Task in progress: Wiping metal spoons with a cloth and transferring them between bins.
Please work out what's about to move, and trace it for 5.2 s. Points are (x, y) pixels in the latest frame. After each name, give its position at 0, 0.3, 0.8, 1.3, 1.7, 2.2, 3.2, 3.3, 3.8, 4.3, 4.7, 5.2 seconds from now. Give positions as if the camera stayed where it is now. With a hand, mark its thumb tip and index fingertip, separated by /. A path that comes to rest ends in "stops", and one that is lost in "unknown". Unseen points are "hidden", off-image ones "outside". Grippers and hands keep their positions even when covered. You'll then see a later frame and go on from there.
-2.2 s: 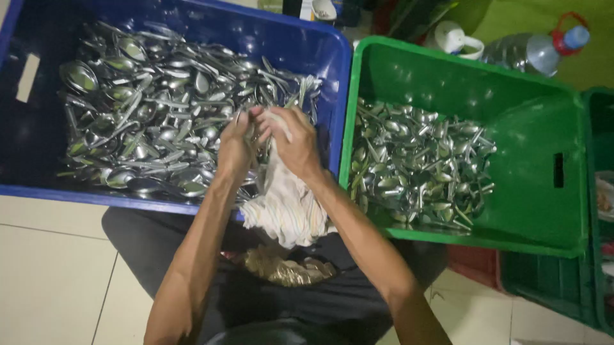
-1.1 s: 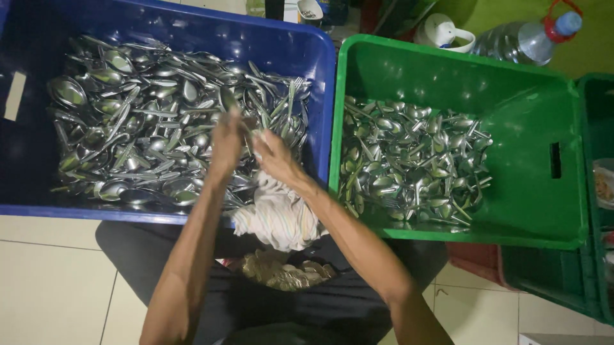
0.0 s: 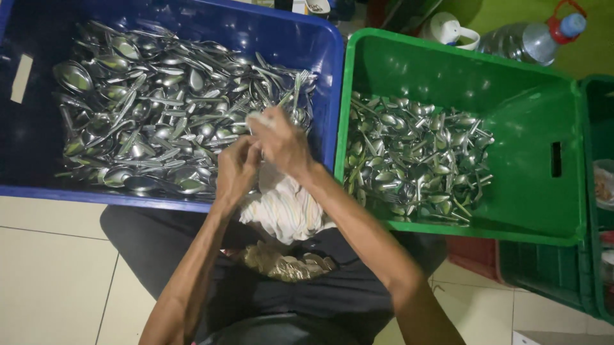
white striped cloth: (283, 196) (286, 195) (282, 196) (283, 193) (281, 196) (284, 201) (291, 166) (294, 157) (288, 176) (425, 160) (344, 159) (319, 172)
metal spoon: (254, 139) (263, 130) (253, 144) (243, 126) (245, 117) (224, 103) hidden hidden hidden hidden hidden hidden
left hand: (260, 145)/(266, 149) (261, 146)/(264, 133) (228, 106)/(250, 108) (223, 94)/(248, 100) (226, 89)/(251, 104) (232, 109)/(244, 110) (275, 132)/(269, 117) (271, 150)/(276, 152) (277, 148)/(285, 143) (330, 256)/(332, 179) (347, 244)/(335, 196) (229, 165)/(234, 147)
right hand: (254, 127)/(247, 119) (262, 118)/(265, 118) (276, 119)/(270, 109) (267, 115)/(258, 109) (255, 123)/(247, 135) (274, 121)/(271, 118) (297, 100)/(290, 86) (308, 85)/(299, 81) (312, 191)/(292, 133) (419, 160)/(425, 132) (391, 24)/(346, 31) (290, 97)/(294, 85)

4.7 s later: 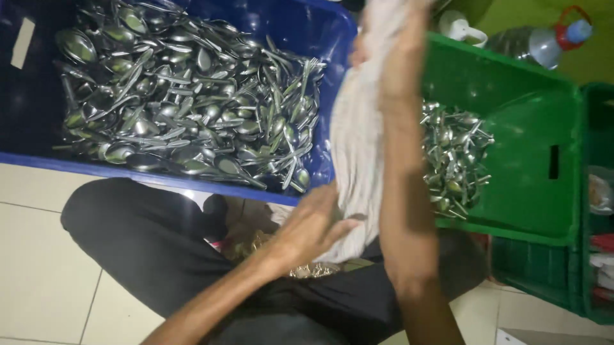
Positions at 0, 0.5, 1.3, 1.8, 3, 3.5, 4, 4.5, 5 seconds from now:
white striped cloth: (360, 139) (325, 155) (334, 152) (335, 155) (343, 154) (322, 144) (315, 154) (323, 162) (320, 154)
metal spoon: hidden hidden hidden (241, 77) (254, 100) (276, 87) (265, 73) (242, 98) (204, 89)
left hand: (354, 225)/(345, 177) (234, 141)/(240, 123) (236, 149)/(238, 149) (229, 91)/(227, 102) (250, 103)/(251, 121) (257, 104)/(264, 125) (252, 100)/(262, 121) (228, 56)/(251, 55) (169, 41)/(214, 61)
right hand: outside/(375, 4) (302, 75)/(307, 62) (306, 68)/(310, 68) (293, 71)/(309, 57) (269, 82)/(269, 79) (316, 62)/(316, 43) (287, 52)/(252, 80) (237, 111)/(240, 128) (260, 85)/(258, 82)

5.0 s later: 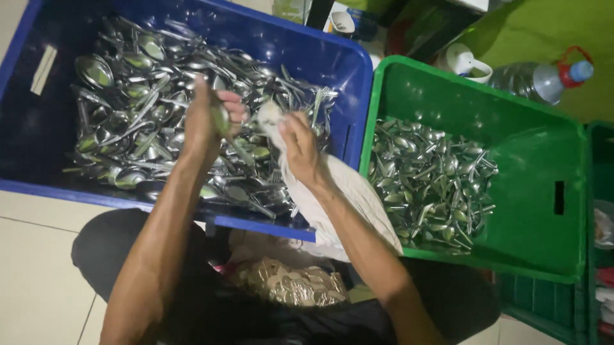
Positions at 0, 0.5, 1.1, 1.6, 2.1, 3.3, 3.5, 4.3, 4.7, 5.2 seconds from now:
white striped cloth: (336, 192) (337, 196) (335, 196) (340, 202) (348, 196) (335, 204) (329, 204) (340, 200) stops
metal spoon: (224, 125) (234, 127) (260, 160) (247, 119) (283, 139) (229, 125) (218, 127) (245, 129) (254, 128) (253, 150)
left hand: (194, 80)/(235, 98) (219, 86)/(245, 94) (244, 100)/(271, 109) (249, 100)/(242, 92) (285, 142)/(293, 153) (199, 94)/(226, 95) (176, 98)/(195, 105) (208, 91)/(270, 99) (245, 103)/(268, 101) (225, 94)/(251, 92)
right hand: (281, 124)/(277, 120) (253, 169)/(245, 164) (267, 142)/(259, 141) (256, 164)/(260, 156) (291, 124)/(286, 115) (241, 154)/(238, 137) (240, 170)/(241, 154) (251, 147)/(246, 139) (251, 134)/(245, 125) (257, 148)/(249, 147)

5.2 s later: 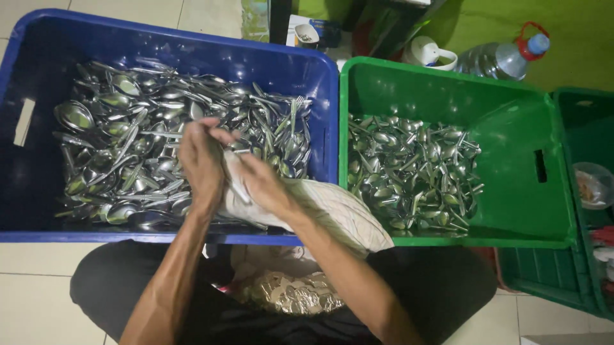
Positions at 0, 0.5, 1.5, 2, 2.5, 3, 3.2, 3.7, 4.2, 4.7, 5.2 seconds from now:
white striped cloth: (317, 206) (318, 215) (315, 220) (311, 219) (328, 210) (330, 216) (307, 206) (323, 205) (333, 246) (381, 196) (315, 181)
metal spoon: (228, 171) (216, 171) (222, 160) (207, 174) (192, 145) hidden hidden hidden hidden hidden hidden
left hand: (194, 124)/(218, 118) (191, 118)/(203, 123) (209, 131)/(217, 118) (159, 119)/(208, 113) (166, 120)/(190, 127) (316, 114)/(294, 76) (274, 152)/(259, 138) (270, 173)/(294, 177) (313, 288)/(342, 219) (344, 216)/(337, 156) (313, 254)/(302, 236)
right hand: (233, 168)/(226, 169) (232, 199)/(240, 191) (233, 173)/(222, 177) (222, 197)/(224, 213) (237, 176)/(231, 178) (265, 164)/(261, 154) (274, 156)/(278, 135) (364, 168)/(337, 147) (455, 200)/(349, 168) (351, 233)/(356, 174) (300, 106)/(302, 95)

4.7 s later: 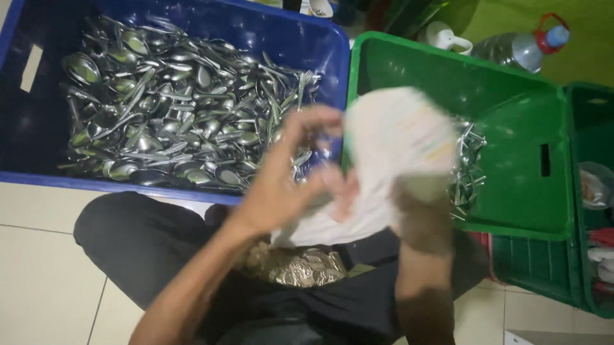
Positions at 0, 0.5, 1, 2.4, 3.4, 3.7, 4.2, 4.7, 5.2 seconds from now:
white striped cloth: (384, 163) (316, 152) (305, 175) (313, 168) (312, 183) (314, 185) (314, 186) (311, 187) (310, 177)
metal spoon: hidden hidden hidden (247, 104) (254, 126) (254, 127) (257, 120) (259, 131) (242, 131)
left hand: (344, 179)/(340, 118) (309, 223)/(300, 207) (167, 131)/(170, 128) (236, 126)/(246, 134) (256, 134)/(259, 145) (253, 132)/(256, 143) (253, 132)/(255, 141) (257, 135)/(258, 143) (235, 124)/(249, 136)
right hand: (349, 199)/(359, 139) (304, 70)/(307, 61) (288, 92)/(290, 89) (303, 97)/(299, 84) (265, 113)/(264, 107) (262, 117)/(265, 113) (260, 119)/(263, 115) (264, 113)/(267, 109) (290, 99)/(288, 95)

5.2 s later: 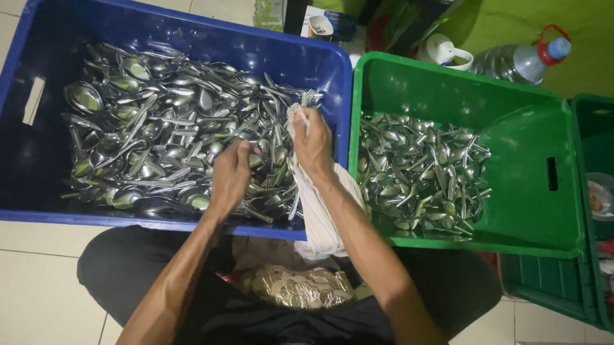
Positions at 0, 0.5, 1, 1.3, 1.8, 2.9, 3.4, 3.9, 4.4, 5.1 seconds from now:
white striped cloth: (319, 196) (321, 200) (321, 202) (312, 195) (310, 193) (317, 200) (309, 192) (312, 197) (302, 208) (302, 204)
metal spoon: (251, 151) (258, 144) (262, 147) (269, 149) (269, 146) (266, 149) (261, 131) (289, 127) (237, 146) (238, 142)
left hand: (244, 145)/(258, 156) (253, 146)/(259, 155) (251, 160)/(256, 159) (257, 161)/(259, 160) (258, 156)/(260, 157) (267, 163)/(263, 174) (261, 155)/(261, 164) (309, 178)/(289, 153) (238, 119)/(263, 125) (225, 118)/(244, 123)
right hand: (299, 119)/(297, 115) (272, 126)/(264, 115) (278, 130)/(269, 130) (290, 128)/(282, 125) (280, 122)/(282, 123) (273, 131)/(266, 124) (278, 126)/(275, 131) (276, 115)/(278, 117) (244, 154)/(245, 167) (249, 156)/(250, 160)

